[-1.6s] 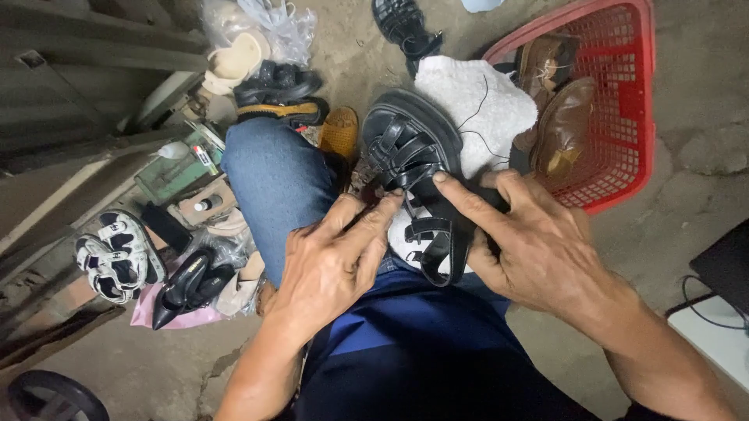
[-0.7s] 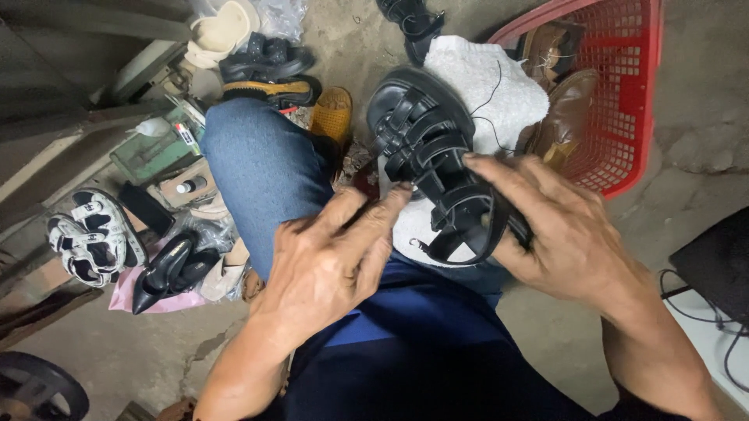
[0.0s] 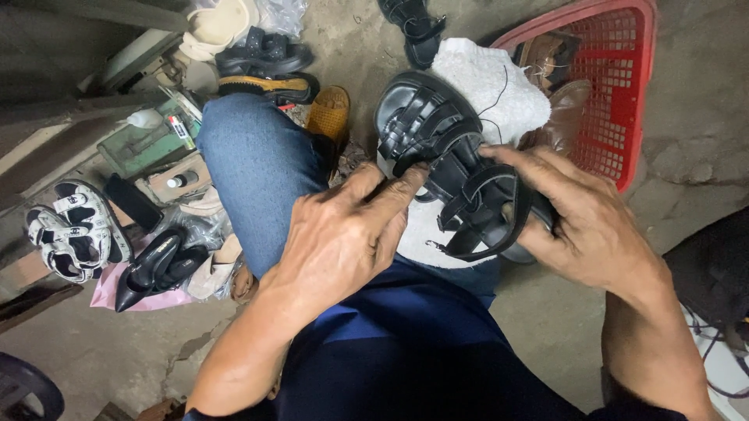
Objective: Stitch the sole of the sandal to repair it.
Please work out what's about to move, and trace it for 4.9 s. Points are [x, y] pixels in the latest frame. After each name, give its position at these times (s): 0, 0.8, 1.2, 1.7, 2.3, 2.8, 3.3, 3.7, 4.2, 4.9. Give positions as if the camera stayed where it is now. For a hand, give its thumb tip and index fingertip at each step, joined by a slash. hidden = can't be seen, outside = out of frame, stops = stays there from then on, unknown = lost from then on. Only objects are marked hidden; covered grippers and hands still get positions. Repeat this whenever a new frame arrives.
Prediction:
black strappy platform sandal: [459, 167] [428, 207] [381, 202] [388, 191] [347, 223] [352, 223] [351, 226] [353, 225] [361, 228] [401, 211]
wooden-handled stitching awl: [419, 174] [370, 185] hidden hidden hidden hidden hidden hidden [265, 228] [296, 230]
black thread: [489, 110] [489, 110] [489, 110] [489, 110] [489, 110] [430, 125] [406, 132] [409, 128] [406, 133] [418, 120]
left hand: [402, 208]/[421, 168] [341, 214]/[359, 187] [328, 207]/[343, 184] [332, 186]/[338, 191] [336, 187]/[333, 187] [329, 206]/[338, 177] [335, 212]/[338, 183] [319, 203]/[302, 198] [287, 227]/[261, 234] [315, 235]/[304, 236]
right hand: [505, 221]/[490, 150] [436, 301]/[521, 150] [362, 273]/[389, 223] [411, 244]/[395, 231] [487, 149]/[509, 156] [468, 228]/[444, 229] [404, 197]/[395, 162] [397, 193]/[390, 149] [452, 222]/[425, 205] [447, 261]/[439, 185]

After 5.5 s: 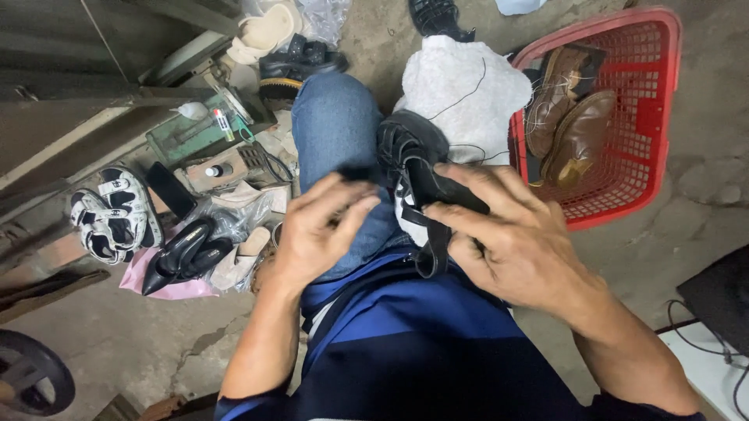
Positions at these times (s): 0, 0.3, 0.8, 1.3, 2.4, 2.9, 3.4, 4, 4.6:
black strappy platform sandal: [424, 185] [430, 190] [418, 203] [417, 195] [428, 210] [429, 211] [415, 195] [416, 206] [416, 206]
wooden-handled stitching awl: [345, 212] [368, 196] [355, 193] [376, 229] [385, 196] [391, 224] [342, 266] [359, 226] [372, 195]
black thread: [459, 108] [461, 151] [464, 169] [463, 162] [465, 176] [467, 179] [460, 166] [453, 173] [459, 192]
left hand: [377, 208]/[376, 192] [386, 184]/[389, 176] [379, 208]/[375, 211] [397, 216]/[399, 214] [366, 213]/[387, 195] [366, 234]/[384, 229] [319, 262]/[339, 263] [346, 193]/[348, 184] [377, 206]/[382, 181]
right hand: [462, 224]/[429, 210] [458, 238]/[423, 214] [417, 273]/[411, 236] [410, 209]/[402, 206] [449, 233]/[444, 224] [461, 230]/[455, 231] [394, 228]/[383, 212] [459, 157]/[455, 123] [541, 179]/[524, 207]

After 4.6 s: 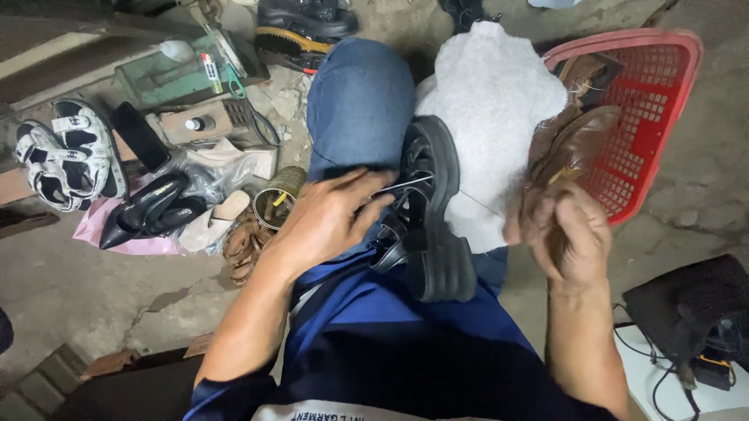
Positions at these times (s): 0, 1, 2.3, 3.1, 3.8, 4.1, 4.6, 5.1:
black strappy platform sandal: [433, 210] [451, 201] [469, 197] [478, 186] [472, 183] [427, 196] [392, 213] [431, 208]
wooden-handled stitching awl: [384, 189] [365, 167] [435, 206] [425, 188] hidden hidden hidden [433, 176]
black thread: [474, 199] [521, 194] [521, 194] [521, 194] [521, 194] [521, 194] [499, 186] [477, 178]
left hand: [389, 202]/[396, 176] [345, 216]/[343, 175] [411, 242]/[433, 207] [391, 206]/[418, 190] [425, 189]/[445, 174] [394, 179]/[396, 163] [396, 185]/[394, 171] [420, 193]/[420, 180]
right hand: [562, 201]/[538, 225] [460, 288]/[479, 219] [523, 249]/[502, 221] [483, 269]/[476, 219] [473, 253]/[468, 217] [429, 293]/[469, 211] [482, 179]/[491, 187] [480, 188]/[477, 166]

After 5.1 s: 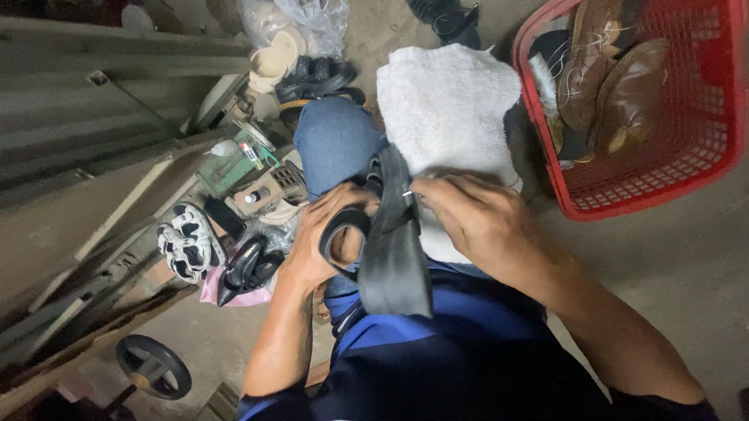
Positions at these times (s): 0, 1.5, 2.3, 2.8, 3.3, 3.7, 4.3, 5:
black strappy platform sandal: [389, 232] [390, 210] [419, 186] [415, 189] [413, 189] [418, 188] [420, 209] [428, 200]
wooden-handled stitching awl: [380, 202] [325, 231] [361, 215] [342, 199] [368, 216] [366, 207] [339, 220] [305, 236]
black thread: [419, 193] [340, 202] [369, 187] [379, 203] [373, 195] [372, 194] [428, 206] [456, 178]
left hand: [365, 222]/[374, 208] [366, 236]/[324, 218] [359, 202]/[361, 193] [361, 191]/[349, 200] [360, 210]/[364, 186] [368, 198]/[373, 193] [261, 283]/[268, 277] [305, 276]/[298, 247]
right hand: [429, 201]/[414, 182] [356, 352]/[387, 267] [460, 253]/[410, 231] [433, 262]/[399, 230] [435, 261]/[399, 233] [442, 262]/[396, 231] [526, 177]/[553, 214] [410, 289]/[410, 227]

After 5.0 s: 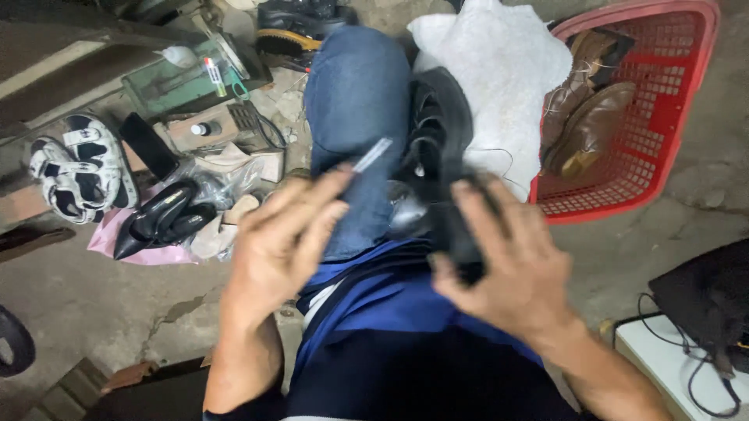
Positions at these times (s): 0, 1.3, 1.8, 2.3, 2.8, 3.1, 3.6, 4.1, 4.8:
black strappy platform sandal: [440, 170] [476, 154] [495, 148] [499, 136] [465, 166] [460, 164] [440, 176] [432, 169] [439, 163]
wooden-handled stitching awl: [353, 167] [448, 169] [458, 161] [442, 141] [414, 153] [400, 160] [367, 174] [331, 173] [358, 161]
black thread: [494, 158] [494, 158] [494, 158] [494, 158] [494, 158] [494, 172] [466, 162] [401, 149] [405, 157]
left hand: [341, 215]/[343, 179] [419, 201]/[443, 167] [418, 181]/[455, 155] [429, 154]/[437, 141] [414, 171]/[416, 159] [396, 178]/[414, 161] [382, 178]/[370, 158] [354, 186]/[323, 169] [381, 165]/[393, 155]
right hand: [435, 252]/[460, 184] [532, 223]/[510, 193] [506, 226]/[484, 194] [480, 202]/[466, 171] [469, 165]/[508, 123] [538, 223]/[537, 214] [482, 189]/[491, 133] [515, 225]/[497, 219] [450, 254]/[434, 207]

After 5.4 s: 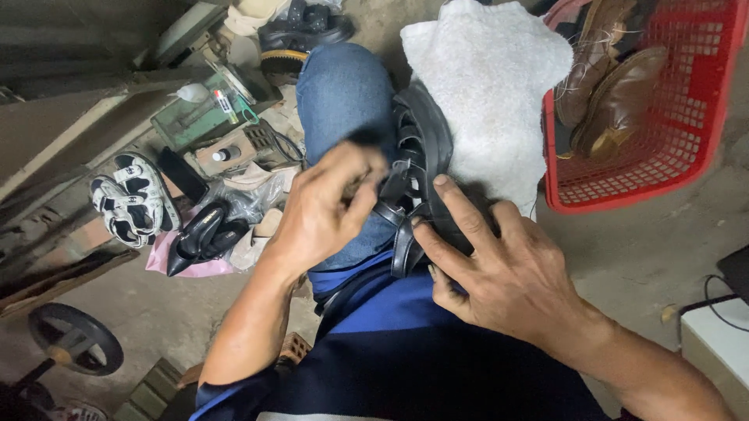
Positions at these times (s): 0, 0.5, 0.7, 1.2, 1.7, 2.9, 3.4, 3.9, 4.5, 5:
black strappy platform sandal: [428, 175] [435, 178] [431, 174] [415, 186] [415, 186] [455, 157] [454, 158] [443, 180] [421, 183] [402, 199]
wooden-handled stitching awl: [356, 187] [401, 185] [349, 190] [252, 225] [222, 222] [423, 196] [423, 195] [439, 178] [428, 171] [398, 184]
black thread: [404, 166] [415, 172] [404, 171] [344, 175] [463, 168] [344, 167] stops
left hand: [366, 179]/[379, 179] [402, 185]/[409, 168] [391, 188]/[395, 185] [289, 226]/[260, 245] [260, 209]/[249, 227] [408, 226]/[418, 197] [404, 228]/[415, 198] [401, 216]/[431, 183] [421, 185]/[430, 166] [402, 190]/[397, 187]
right hand: [437, 261]/[420, 224] [449, 262]/[425, 225] [453, 258]/[422, 217] [443, 276]/[464, 163] [547, 165]/[560, 136] [520, 208]/[474, 194] [509, 223]/[474, 201] [466, 225]/[460, 206] [434, 231]/[435, 200] [457, 197]/[476, 149]

